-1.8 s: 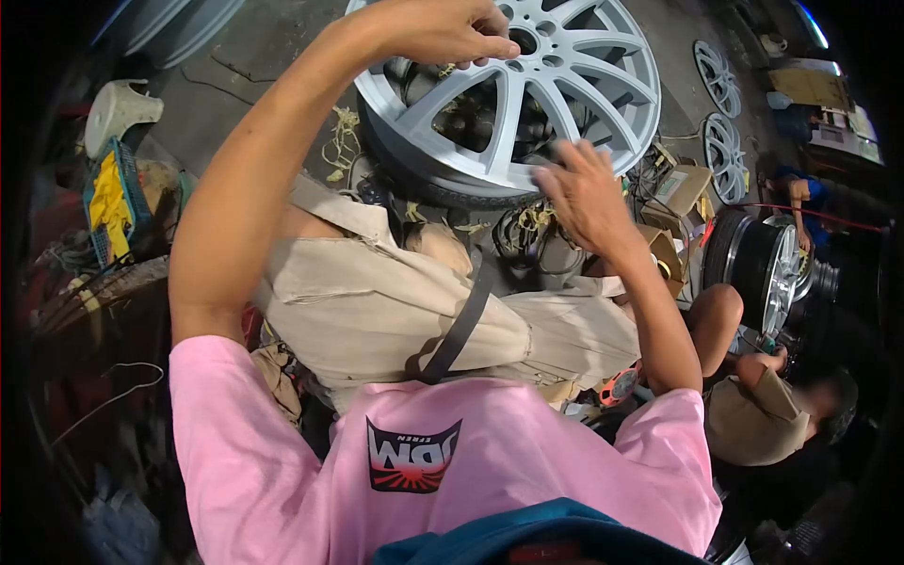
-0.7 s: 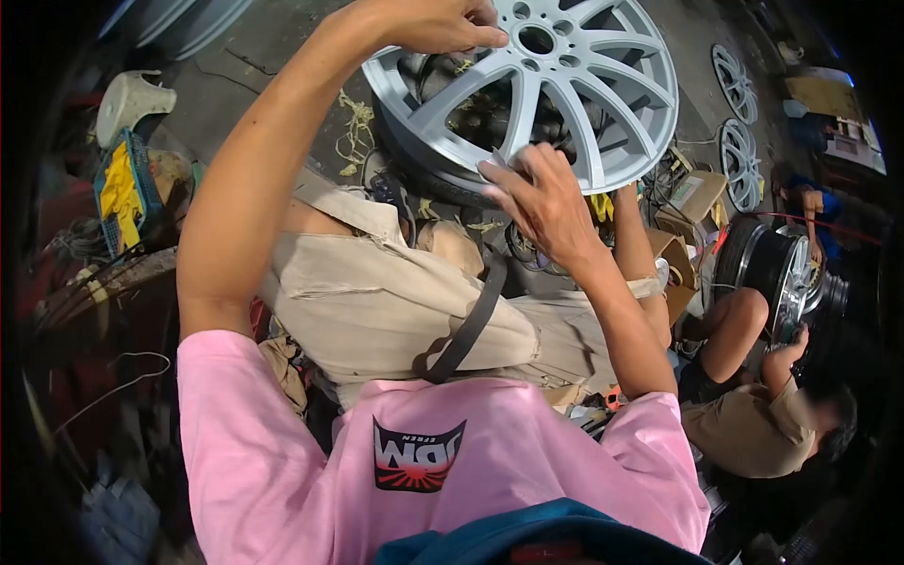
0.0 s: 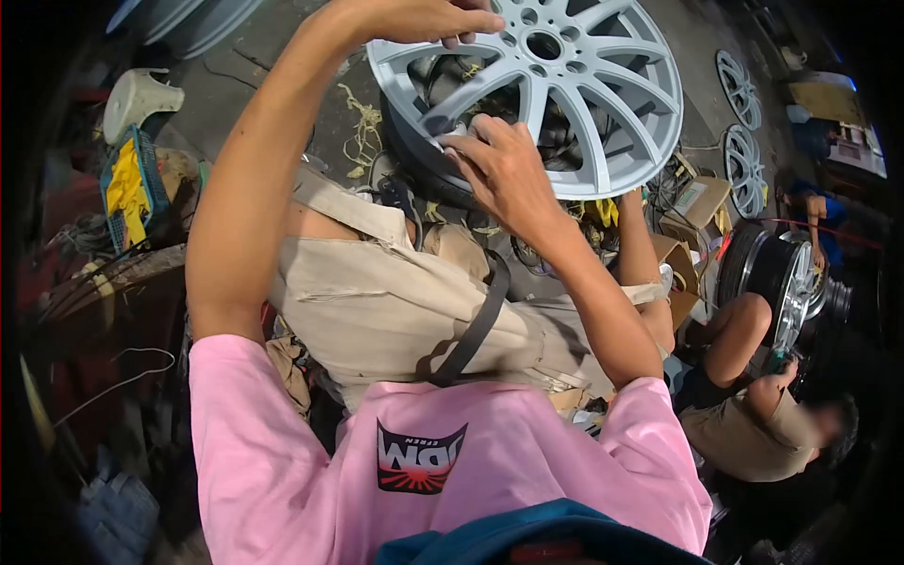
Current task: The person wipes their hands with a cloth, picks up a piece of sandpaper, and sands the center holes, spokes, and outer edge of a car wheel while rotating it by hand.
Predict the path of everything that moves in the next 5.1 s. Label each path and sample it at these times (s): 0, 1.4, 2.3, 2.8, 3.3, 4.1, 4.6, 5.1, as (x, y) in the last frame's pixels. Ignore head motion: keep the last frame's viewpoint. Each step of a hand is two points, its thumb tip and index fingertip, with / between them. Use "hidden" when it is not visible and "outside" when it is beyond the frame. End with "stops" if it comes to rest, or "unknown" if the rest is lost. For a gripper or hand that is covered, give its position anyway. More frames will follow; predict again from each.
light grey multi-spoke car wheel: (535, 61) (535, 61) (548, 58) (548, 59) (545, 59) (539, 58) (551, 57) (565, 60)
small folded piece of sandpaper: (452, 134) (486, 152) (649, 172) (626, 174) (693, 145) (615, 160) (622, 187) (651, 167)
left hand: (490, 22)/(475, 23) (489, 35)/(474, 40) (499, 113)/(473, 105) (476, 200)/(460, 180) (493, 195)/(471, 175) (496, 188)/(469, 167) (524, 167)/(497, 147) (528, 158)/(500, 139)
right hand: (468, 165)/(458, 147) (479, 168)/(482, 166) (651, 172)/(632, 172) (620, 187)/(626, 185) (681, 167)/(682, 163) (614, 171)/(620, 178) (616, 202)/(620, 187) (637, 181)/(641, 184)

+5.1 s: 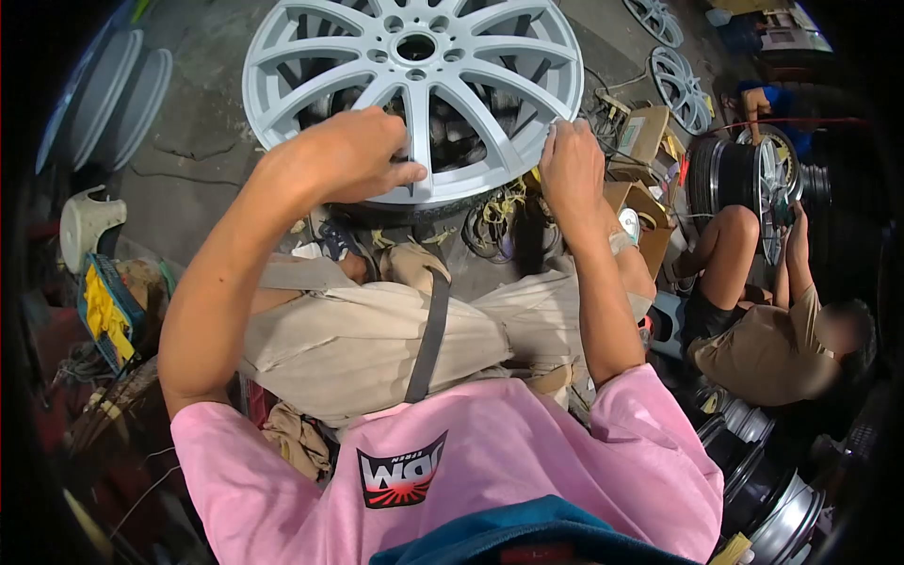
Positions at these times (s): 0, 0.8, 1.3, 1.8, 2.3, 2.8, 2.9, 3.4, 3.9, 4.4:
light grey multi-spoke car wheel: (414, 62) (418, 55) (418, 55) (406, 59) (400, 59) (404, 60) (403, 59) (414, 55) (417, 56) (420, 45)
small folded piece of sandpaper: (557, 126) (575, 101) (574, 67) (565, 97) (560, 75) (571, 68) (580, 80) (573, 108) (582, 122) (572, 35)
left hand: (413, 174)/(384, 164) (416, 170)/(392, 159) (407, 168)/(384, 159) (406, 164)/(381, 155) (400, 162)/(375, 155) (400, 157)/(375, 150) (397, 155)/(373, 148) (407, 176)/(371, 174) (412, 214)/(378, 202) (425, 186)/(387, 179)
right hand: (546, 146)/(552, 147) (579, 106)/(576, 101) (578, 86)/(577, 84) (580, 103)/(560, 89) (568, 83)/(561, 80) (573, 86)/(567, 81) (581, 86)/(576, 76) (573, 109)/(572, 100) (599, 115)/(581, 116) (570, 38)/(567, 32)

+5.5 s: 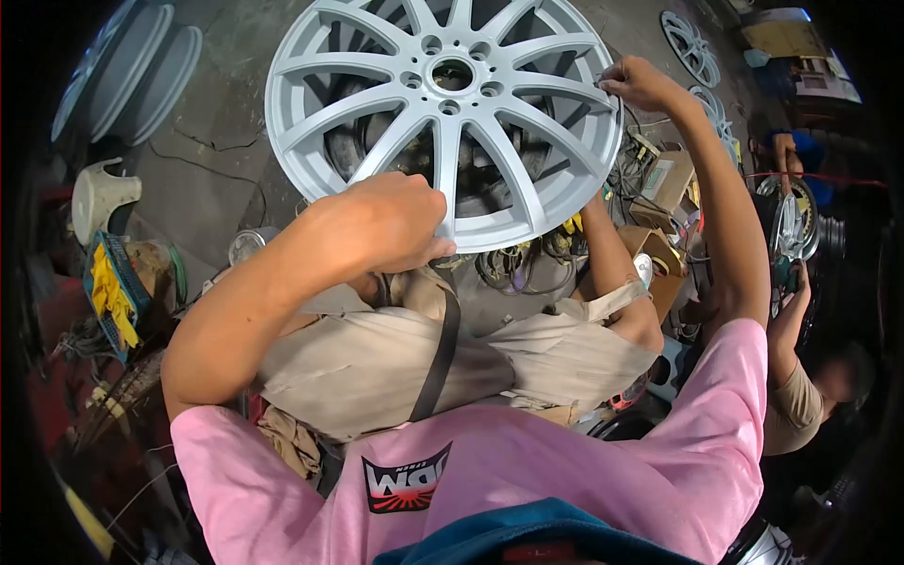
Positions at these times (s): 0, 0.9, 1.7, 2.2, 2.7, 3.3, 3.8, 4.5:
light grey multi-spoke car wheel: (449, 89) (450, 91) (441, 103) stops
small folded piece of sandpaper: (609, 76) (577, 75) (544, 182) (625, 141) (619, 126) (631, 166) (600, 143) (625, 120)
left hand: (446, 253)/(401, 239) (284, 116)/(276, 135) (306, 38)/(290, 26) (364, 51)/(356, 32) (414, 58)/(396, 56) stops
right hand: (603, 84)/(601, 83) (569, 73)/(570, 74) (534, 191)/(532, 179) (616, 155)/(617, 144) (616, 143)/(614, 134) (631, 176)/(625, 167) (605, 146)/(604, 148) (634, 115)/(624, 128)

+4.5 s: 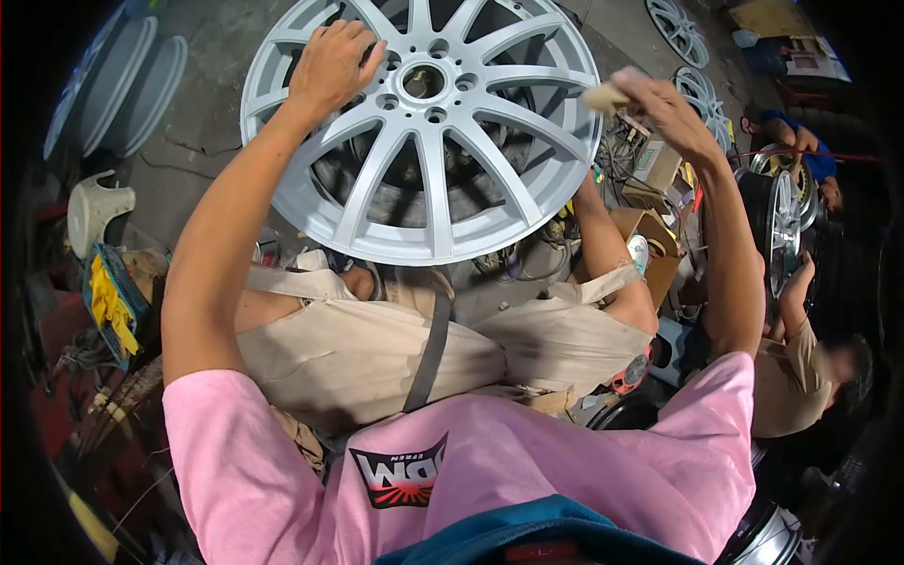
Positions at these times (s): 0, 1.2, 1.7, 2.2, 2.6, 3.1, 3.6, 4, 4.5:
light grey multi-spoke car wheel: (421, 96) (422, 97) (425, 98) (425, 96) (432, 93) (434, 88) (431, 88) (434, 80) (435, 81)
small folded piece of sandpaper: (605, 96) (588, 127) (594, 132) (606, 114) (623, 145) (573, 118) (572, 118) (554, 163) (614, 148)
left hand: (382, 46)/(368, 44) (380, 46)/(368, 41) (383, 46)/(368, 43) (383, 46)/(370, 42) (345, 28)/(324, 31) (341, 91)/(308, 99) (367, 74)/(333, 122) (373, 31)/(325, 62) (379, 53)/(350, 59)
right hand: (613, 90)/(604, 105) (590, 138)/(590, 126) (591, 141)/(593, 127) (597, 131)/(599, 124) (629, 152)/(630, 148) (570, 123)/(577, 124) (560, 126)/(572, 122) (547, 167)/(565, 172) (612, 155)/(619, 150)

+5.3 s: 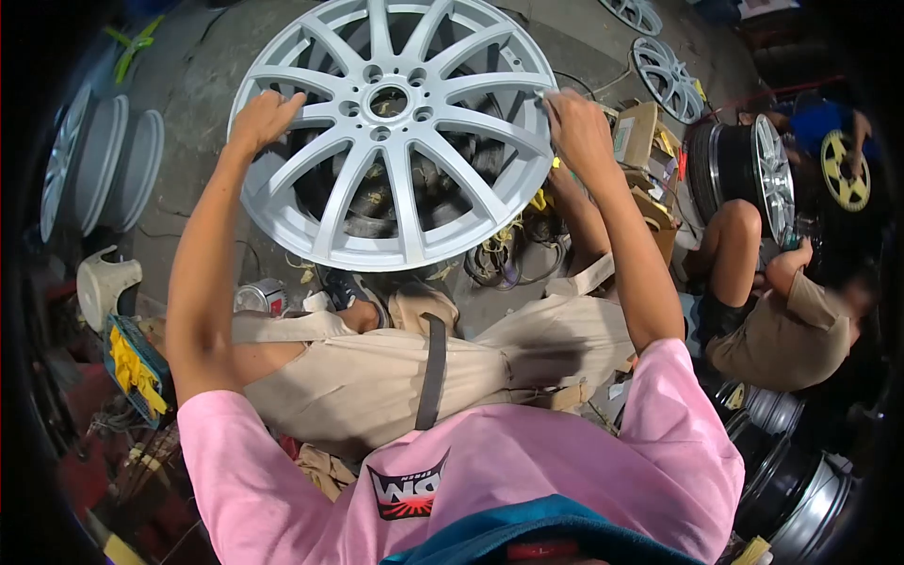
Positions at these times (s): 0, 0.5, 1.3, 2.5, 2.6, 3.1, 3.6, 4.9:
small folded piece of sandpaper: (549, 96) (541, 109) (528, 109) (546, 134) (547, 137) (535, 102) (543, 122) (592, 106)
right hand: (552, 112)/(554, 107) (547, 110)/(550, 107) (529, 111)/(530, 102) (554, 139)/(553, 128) (550, 142)/(549, 127) (555, 113)/(539, 101) (555, 123)/(546, 118) (597, 111)/(591, 124)

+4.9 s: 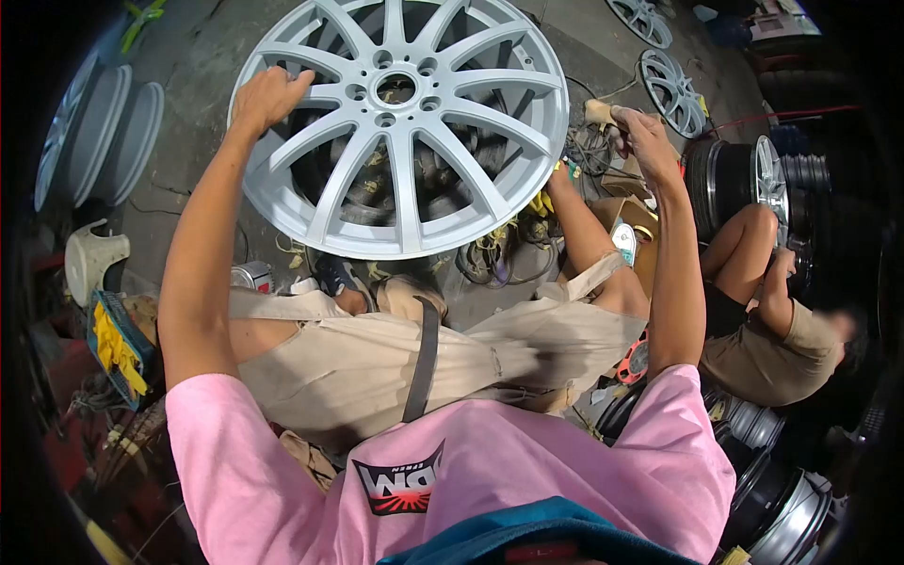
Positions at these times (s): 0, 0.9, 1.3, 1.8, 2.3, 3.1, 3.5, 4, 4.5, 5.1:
light grey multi-spoke car wheel: (397, 102) (398, 102) (397, 100) (395, 103) (395, 103) (440, 103) (444, 102) (442, 104) (437, 106) (405, 103)
small folded piece of sandpaper: (600, 112) (552, 56) (577, 83) (543, 63) (528, 58) (604, 158) (592, 117) (590, 118) (589, 131) (544, 149)
left hand: (308, 75)/(285, 95) (308, 76)/(284, 96) (307, 76)/(285, 92) (322, 101)/(304, 103) (369, 169)/(342, 179) (375, 109)/(336, 82) (361, 94)/(345, 79) (342, 87)/(326, 78) (376, 137)/(339, 134) (332, 124)/(301, 124)
right hand: (605, 117)/(598, 129) (550, 61)/(549, 53) (587, 81)/(588, 83) (532, 66)/(537, 66) (526, 62)/(528, 67) (606, 174)/(595, 177) (592, 133)/(593, 124) (591, 128)/(589, 124) (590, 132)/(589, 137) (542, 148)/(553, 166)

